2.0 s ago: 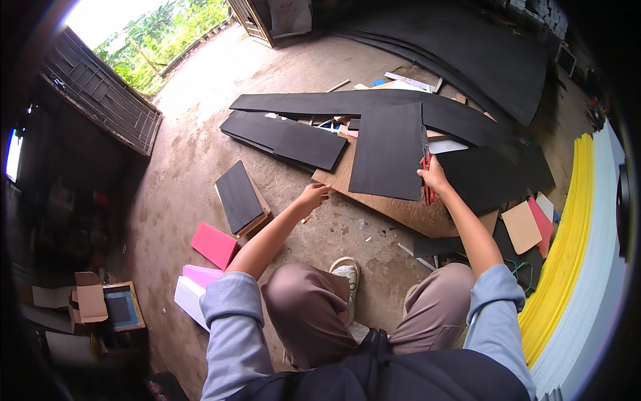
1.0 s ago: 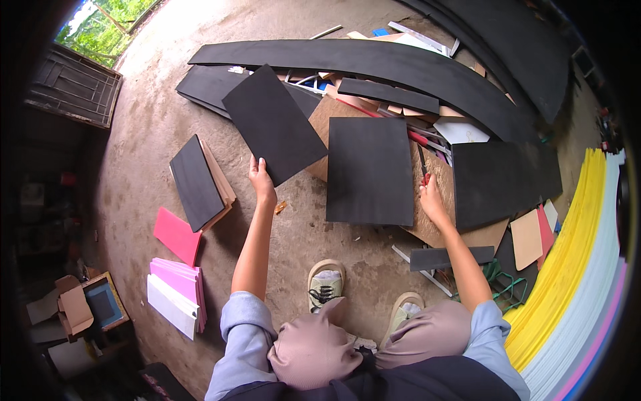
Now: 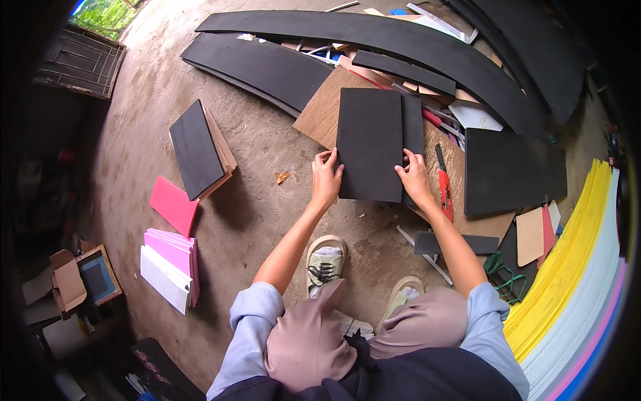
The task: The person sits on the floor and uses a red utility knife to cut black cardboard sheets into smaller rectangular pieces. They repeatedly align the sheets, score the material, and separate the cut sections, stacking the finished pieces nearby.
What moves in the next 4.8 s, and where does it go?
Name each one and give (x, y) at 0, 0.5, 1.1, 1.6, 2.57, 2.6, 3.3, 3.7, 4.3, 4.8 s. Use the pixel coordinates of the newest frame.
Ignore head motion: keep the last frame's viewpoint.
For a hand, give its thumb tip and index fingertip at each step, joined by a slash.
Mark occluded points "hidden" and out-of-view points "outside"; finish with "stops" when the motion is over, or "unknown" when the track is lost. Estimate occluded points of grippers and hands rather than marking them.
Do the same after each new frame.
red utility knife: (444, 184) (444, 184) (444, 184) (444, 184) (444, 184) (444, 184) (444, 184) (444, 184) (441, 172) (419, 147)
left hand: (341, 166)/(335, 148) (341, 169)/(337, 149) (343, 172)/(341, 154) (344, 176)/(341, 157) (344, 141)/(330, 113) (344, 142)/(330, 113) (350, 153)/(365, 100) (374, 210)/(381, 167) (377, 179)/(379, 124) (377, 182)/(382, 125)
right hand: (397, 167)/(405, 150) (394, 171)/(404, 154) (398, 172)/(407, 153) (400, 173)/(406, 153) (396, 174)/(409, 148) (396, 175)/(409, 148) (393, 176)/(407, 150) (392, 173)/(407, 149) (437, 179)/(447, 167) (414, 133)/(419, 135)

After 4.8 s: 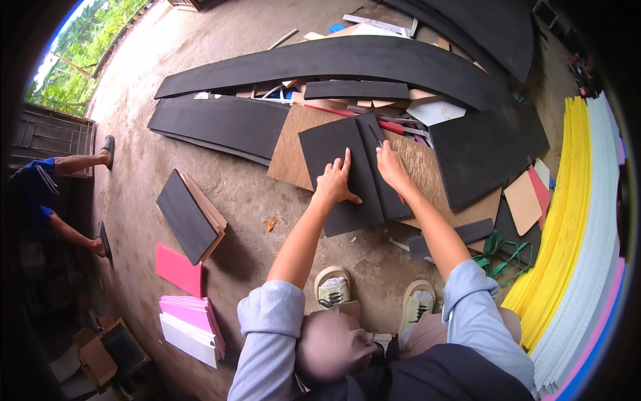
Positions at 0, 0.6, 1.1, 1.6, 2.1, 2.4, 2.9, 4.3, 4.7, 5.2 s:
red utility knife: (387, 160) (372, 158) (407, 285) (380, 168) (373, 171) (394, 247) (393, 189) (411, 207) (397, 184) (433, 173)
black rectangular template: (342, 175) (342, 175) (342, 175) (342, 175) (342, 175) (342, 175) (342, 175) (342, 175) (342, 175) (315, 167)
black rectangular sheet: (381, 178) (381, 178) (381, 178) (381, 178) (381, 178) (381, 178) (381, 178) (381, 178) (374, 168) (410, 173)
left hand: (357, 205)/(346, 150) (357, 207)/(345, 151) (356, 201)/(345, 146) (357, 205)/(345, 148) (354, 206)/(343, 150) (354, 202)/(343, 146) (355, 202)/(344, 146) (357, 201)/(345, 145) (370, 184)/(341, 148) (345, 170)/(325, 143)
right hand: (378, 148)/(384, 147) (362, 141)/(365, 141) (395, 264)/(397, 260) (368, 142)/(372, 140) (361, 149)/(365, 148) (387, 225)/(388, 222) (379, 163)/(385, 162) (400, 180)/(403, 187) (384, 166)/(393, 168) (415, 154)/(430, 151)

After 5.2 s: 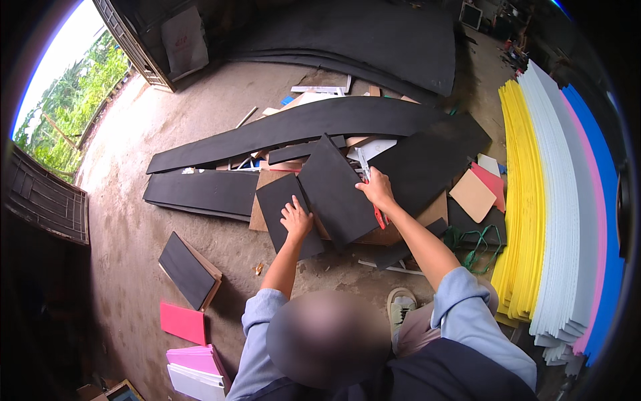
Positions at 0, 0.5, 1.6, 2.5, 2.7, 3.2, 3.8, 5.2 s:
red utility knife: (373, 194) (448, 204) (418, 219) (404, 226) (400, 225) (395, 219) (391, 218) hidden
black rectangular template: (287, 216) (291, 230) stops
black rectangular sheet: (339, 191) (421, 243) (400, 257) (385, 255) (380, 256) (374, 249) (386, 255) (382, 216)
left hand: (312, 214)/(292, 196) (345, 153)/(317, 123) (368, 193)/(369, 176) (365, 187)/(357, 177) (364, 188)/(356, 177) (361, 189)/(354, 176) (359, 194)/(360, 184) (373, 192)/(361, 184)
right hand: (357, 186)/(369, 180) (425, 184)/(440, 178) (404, 195)/(406, 193) (385, 208)/(392, 204) (382, 208)/(389, 204) (385, 206)/(388, 203) (377, 203)/(379, 201) (362, 231)/(367, 225)

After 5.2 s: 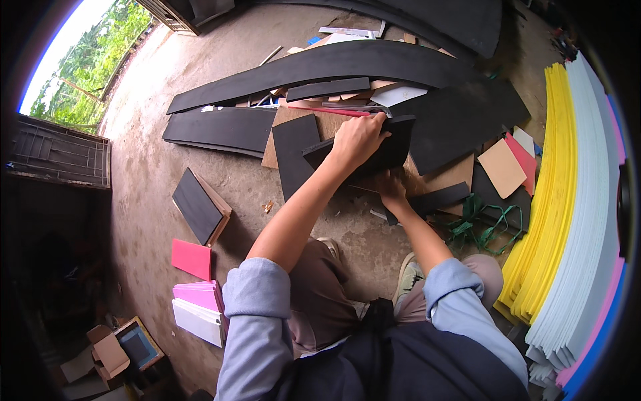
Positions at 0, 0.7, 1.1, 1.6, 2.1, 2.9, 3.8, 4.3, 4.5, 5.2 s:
red utility knife: hidden (418, 214) (486, 183) (485, 188) (486, 184) (373, 152) (375, 165) (375, 165) (374, 162) (389, 162)
black rectangular sheet: (371, 152) (363, 155) (365, 179) (330, 180) (324, 142) (284, 178) (197, 206) stops
narrow black offcut strip: hidden hidden (408, 165) (433, 164) (474, 163) (469, 160) stops
left hand: (390, 136)/(377, 125) (382, 135)/(370, 123) (349, 129)/(341, 122) (304, 132)/(299, 130) (289, 144)/(284, 136) (280, 218)/(267, 206) (210, 238)/(197, 232) (249, 218)/(244, 209) (285, 209)/(282, 200) (298, 181)/(298, 173)
right hand: (380, 178)/(387, 173) (400, 194)/(403, 185) (465, 165)/(475, 160) (470, 175)/(477, 168) (482, 169)/(485, 165) (381, 158)/(379, 142) (224, 211)/(221, 200) (333, 172)/(325, 166) (376, 159)/(370, 153) (395, 175)/(401, 161)

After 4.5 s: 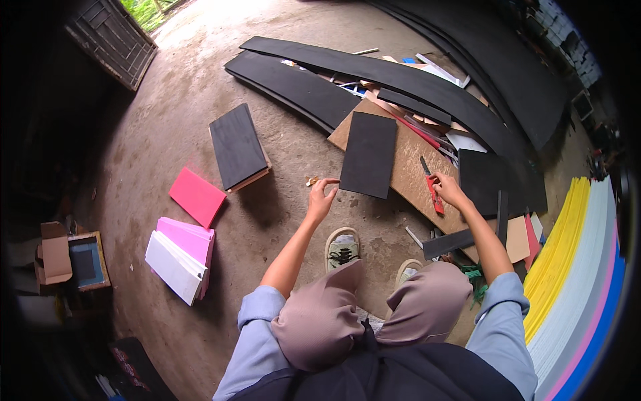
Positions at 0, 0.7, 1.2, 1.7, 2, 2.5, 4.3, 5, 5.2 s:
red utility knife: (433, 188) (437, 195) (485, 265) (496, 266) (513, 264) (488, 217) (471, 206) stops
black rectangular template: (369, 154) (369, 154) (369, 154) (369, 154) (369, 154) (369, 154) (393, 186) (398, 183) (399, 185)
long wide black sheet: (501, 184) (501, 184) (494, 188) (511, 157) (504, 158) (457, 185) (452, 181) stops
left hand: (336, 191)/(337, 181) (363, 171)/(366, 164) (461, 201)/(450, 186) (496, 153)/(489, 148) (465, 152)/(461, 149) (364, 173)/(356, 171) (352, 186)/(346, 176) (356, 182)/(356, 169) (357, 185)/(356, 172)
right hand: (435, 187)/(431, 179) (438, 208)/(446, 199) (486, 261)/(483, 261) (498, 264)/(495, 260) (515, 262)/(514, 257) (486, 214)/(485, 214) (436, 199)/(442, 189) stops

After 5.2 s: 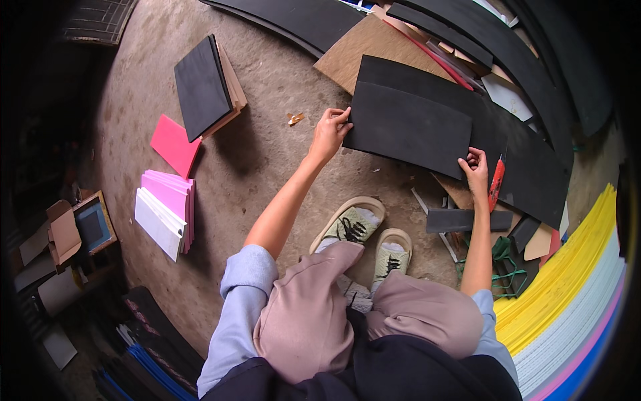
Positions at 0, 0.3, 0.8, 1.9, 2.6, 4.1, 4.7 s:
black rectangular template: (409, 129) (409, 130) (415, 119) (420, 118) (416, 117) (398, 113) (398, 113)
left hand: (350, 125)/(350, 107) (350, 152)/(357, 126) (353, 135)/(363, 113) (348, 133)/(359, 109) (445, 170)/(464, 144) (450, 135)/(456, 111) (451, 134)/(458, 110)
right hand: (459, 159)/(468, 148) (459, 161)/(468, 150) (463, 153)/(472, 144) (458, 151)/(467, 142) (458, 154)/(467, 143) (443, 151)/(454, 139) (516, 185)/(519, 179)

